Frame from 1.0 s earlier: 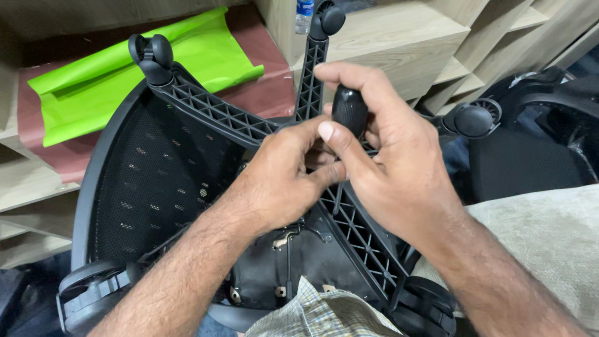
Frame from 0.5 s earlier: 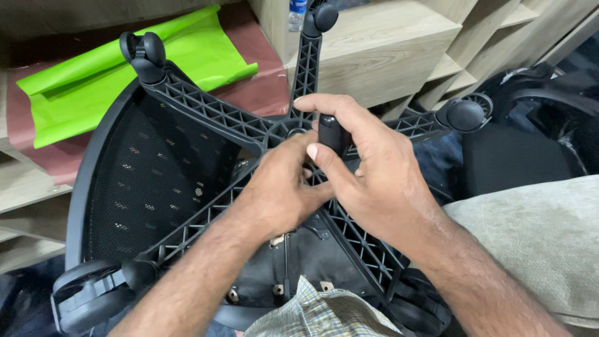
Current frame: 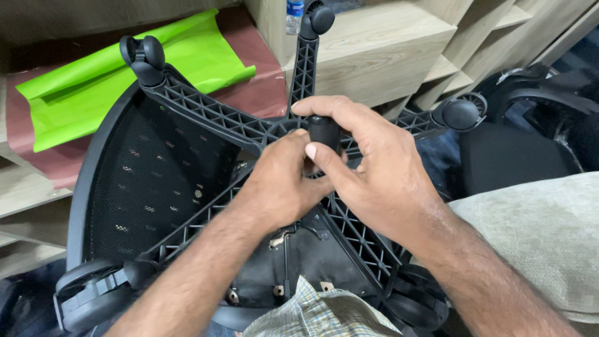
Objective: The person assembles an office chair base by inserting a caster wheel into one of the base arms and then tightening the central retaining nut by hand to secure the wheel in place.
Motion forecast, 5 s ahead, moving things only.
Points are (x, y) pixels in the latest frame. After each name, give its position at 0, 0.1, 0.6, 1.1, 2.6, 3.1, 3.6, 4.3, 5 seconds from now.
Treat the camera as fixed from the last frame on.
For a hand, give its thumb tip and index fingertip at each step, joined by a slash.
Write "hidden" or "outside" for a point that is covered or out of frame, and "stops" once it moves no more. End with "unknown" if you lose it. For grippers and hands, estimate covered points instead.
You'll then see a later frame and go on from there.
black-handled screwdriver: (324, 139) (330, 134) (334, 138) (347, 112) (348, 136) (345, 136) (344, 135) (354, 117) (349, 136)
left hand: (340, 174)/(330, 152) (338, 178)/(331, 161) (336, 184)/(339, 166) (347, 164)/(349, 135) (357, 179)/(351, 139) (353, 179)/(351, 158) (352, 175)/(355, 142) (351, 173)/(353, 153) (351, 183)/(345, 164)
right hand: (314, 150)/(301, 103) (323, 148)/(309, 101) (320, 153)/(314, 104) (333, 126)/(328, 67) (326, 140)/(324, 106) (323, 141)/(318, 100) (325, 149)/(328, 76) (330, 131)/(338, 62) (326, 148)/(331, 87)

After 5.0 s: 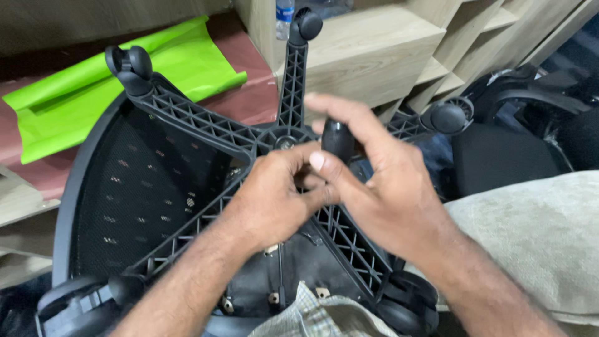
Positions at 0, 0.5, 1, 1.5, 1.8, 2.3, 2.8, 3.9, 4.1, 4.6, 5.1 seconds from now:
black-handled screwdriver: (337, 146) (330, 148) (326, 148) (331, 146) (339, 134) (348, 127) (340, 146) (342, 144) (334, 142) stops
left hand: (342, 192)/(336, 173) (336, 196)/(339, 180) (337, 191)/(341, 165) (337, 195)/(346, 175) (336, 182)/(324, 171) (348, 179)/(333, 164) (334, 183)/(329, 158) (337, 181)/(329, 159) (348, 185)/(340, 153) (342, 189)/(344, 163) (349, 192)/(348, 151)
right hand: (315, 159)/(317, 99) (323, 163)/(312, 110) (319, 164)/(304, 113) (319, 156)/(308, 101) (315, 150)/(316, 79) (327, 140)/(327, 74) (319, 156)/(312, 102) (325, 165)/(325, 110) (329, 159)/(317, 107) (333, 159)/(320, 98) (333, 159)/(321, 96)

